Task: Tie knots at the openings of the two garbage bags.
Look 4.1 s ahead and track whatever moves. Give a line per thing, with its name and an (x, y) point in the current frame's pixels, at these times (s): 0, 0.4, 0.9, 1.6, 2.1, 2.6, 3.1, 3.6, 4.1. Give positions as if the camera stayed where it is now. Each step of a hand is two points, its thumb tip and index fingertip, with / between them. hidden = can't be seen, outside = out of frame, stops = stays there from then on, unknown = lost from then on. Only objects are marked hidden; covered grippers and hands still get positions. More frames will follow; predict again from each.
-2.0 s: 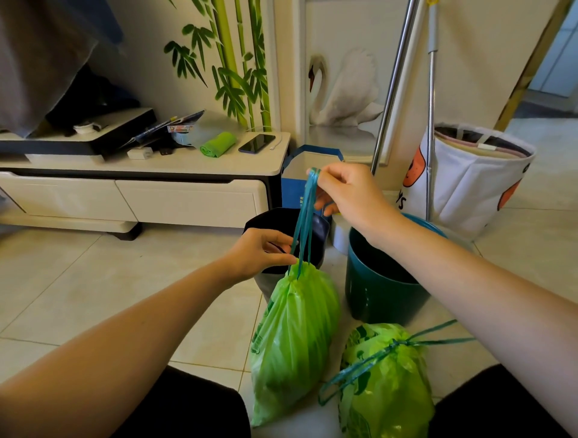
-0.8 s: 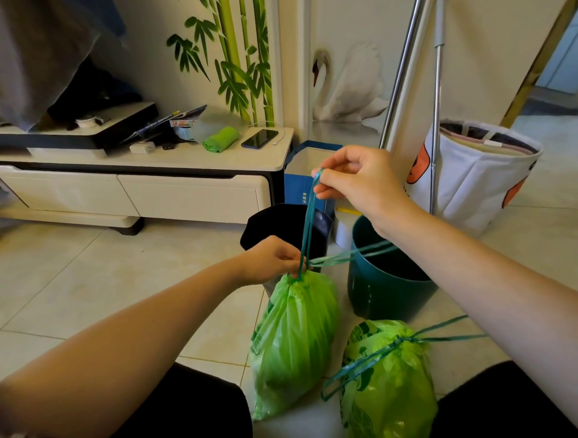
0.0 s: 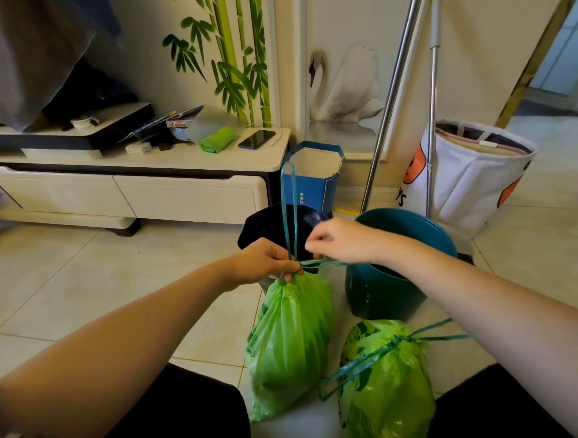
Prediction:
left hand: (299, 265)/(290, 279) (295, 255)/(300, 263) (285, 270)/(289, 267) (270, 267)/(271, 261) (277, 262)/(275, 257) (284, 258)/(277, 254) (281, 260)/(279, 256) (266, 259)/(263, 257) (238, 276)/(236, 278)
right hand: (304, 245)/(309, 251) (300, 265)/(309, 282) (289, 275)/(285, 266) (276, 273)/(276, 267) (281, 272)/(279, 271) (284, 264)/(277, 262) (281, 246)/(292, 259) (316, 205)/(324, 214) (327, 234)/(336, 236)

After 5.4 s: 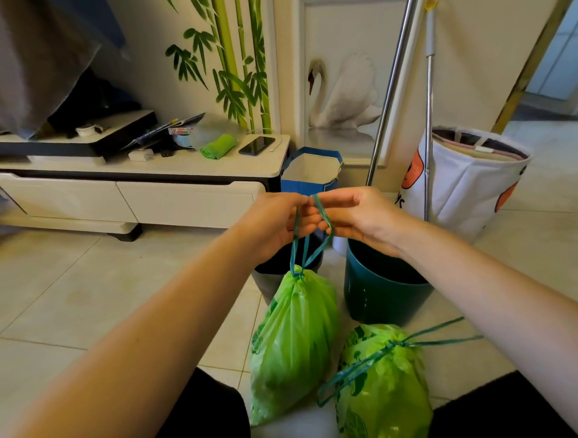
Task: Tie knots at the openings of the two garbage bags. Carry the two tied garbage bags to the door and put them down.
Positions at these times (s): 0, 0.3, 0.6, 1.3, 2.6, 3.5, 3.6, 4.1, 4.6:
green drawstring garbage bag: (294, 341) (296, 343) (297, 346) (301, 350) (297, 353) (305, 334) (308, 325) (320, 285) (344, 227)
green drawstring garbage bag: (383, 383) (383, 383) (383, 383) (389, 403) (392, 417) (396, 371) (396, 358) (395, 322) (416, 323)
left hand: (307, 202)/(316, 207) (317, 200)/(329, 212) (314, 203)/(322, 209) (321, 217)/(329, 222) (317, 232)/(324, 235) (343, 201)/(352, 216) (348, 198)/(356, 212) (362, 212)/(366, 222) (372, 198)/(378, 202)
right hand: (319, 213)/(310, 201) (322, 215)/(315, 202) (343, 219)/(335, 212) (442, 316)/(459, 319) (360, 360)/(364, 356) (381, 229)/(387, 227) (386, 217)/(390, 216) (384, 207)/(390, 208) (422, 223)/(429, 222)

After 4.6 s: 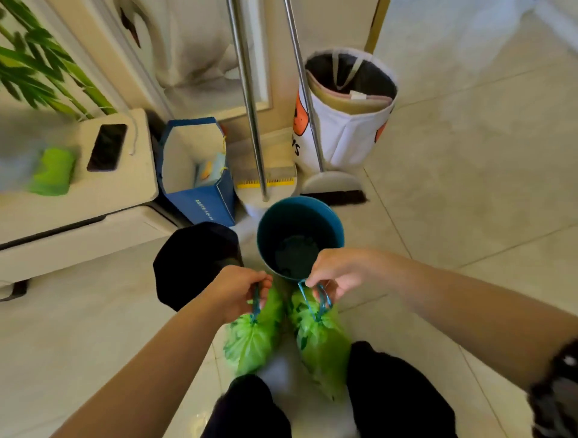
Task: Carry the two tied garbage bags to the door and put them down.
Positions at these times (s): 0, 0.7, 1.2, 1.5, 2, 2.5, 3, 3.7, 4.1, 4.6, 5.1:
green drawstring garbage bag: (251, 336) (394, 375) outside outside hidden hidden hidden hidden hidden hidden hidden
green drawstring garbage bag: (322, 343) (523, 423) outside hidden hidden hidden hidden hidden hidden hidden hidden
left hand: (266, 277)/(272, 286) (386, 336)/(412, 363) outside outside unknown
right hand: (311, 284)/(316, 291) (539, 346)/(563, 374) outside unknown

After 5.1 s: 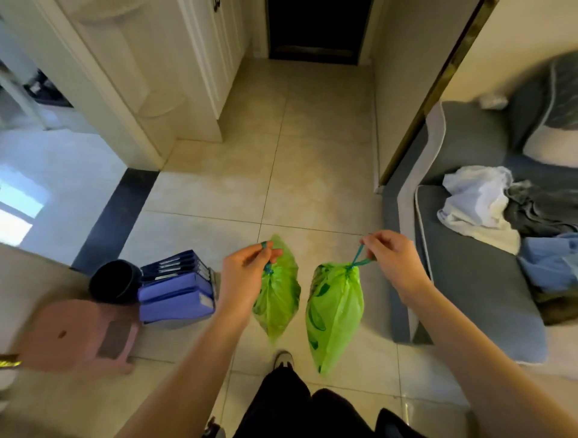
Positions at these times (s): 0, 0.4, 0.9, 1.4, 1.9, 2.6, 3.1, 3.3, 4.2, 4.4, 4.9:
green drawstring garbage bag: (277, 292) (291, 169) (311, 76) (312, 19) outside outside outside outside outside outside outside
green drawstring garbage bag: (334, 313) (333, 188) (337, 91) (341, 24) outside outside outside outside outside outside outside
left hand: (268, 247)/(277, 245) (282, 132)/(287, 130) (300, 54)/(305, 50) outside outside outside outside outside outside outside outside
right hand: (365, 236)/(361, 246) (357, 130)/(355, 138) (354, 48)/(354, 53) outside outside outside outside outside outside outside outside

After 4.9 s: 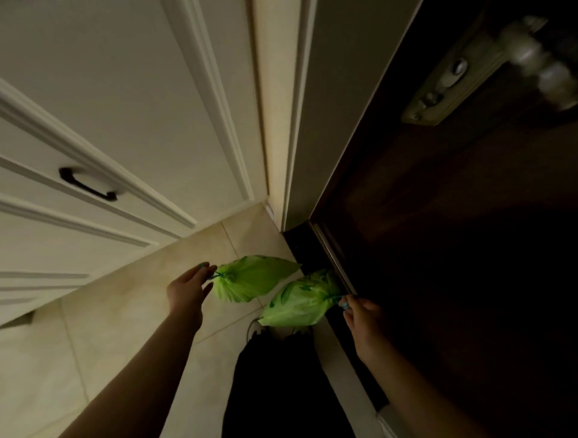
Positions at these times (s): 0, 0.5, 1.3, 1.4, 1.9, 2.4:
green drawstring garbage bag: (251, 277) (250, 258) (249, 220) (251, 216) (249, 218) (248, 220)
green drawstring garbage bag: (301, 303) (297, 282) (289, 229) (287, 228) (280, 236) (278, 241)
left hand: (208, 270)/(209, 265) (225, 253)/(224, 250) (239, 187)/(240, 187) (246, 186)/(242, 184) (243, 198)/(242, 194) (235, 203)/(237, 202)
right hand: (348, 298)/(342, 300) (327, 259)/(322, 264) (326, 192)/(321, 190) (324, 190)/(320, 190) (316, 200)/(313, 199) (314, 210)/(312, 212)

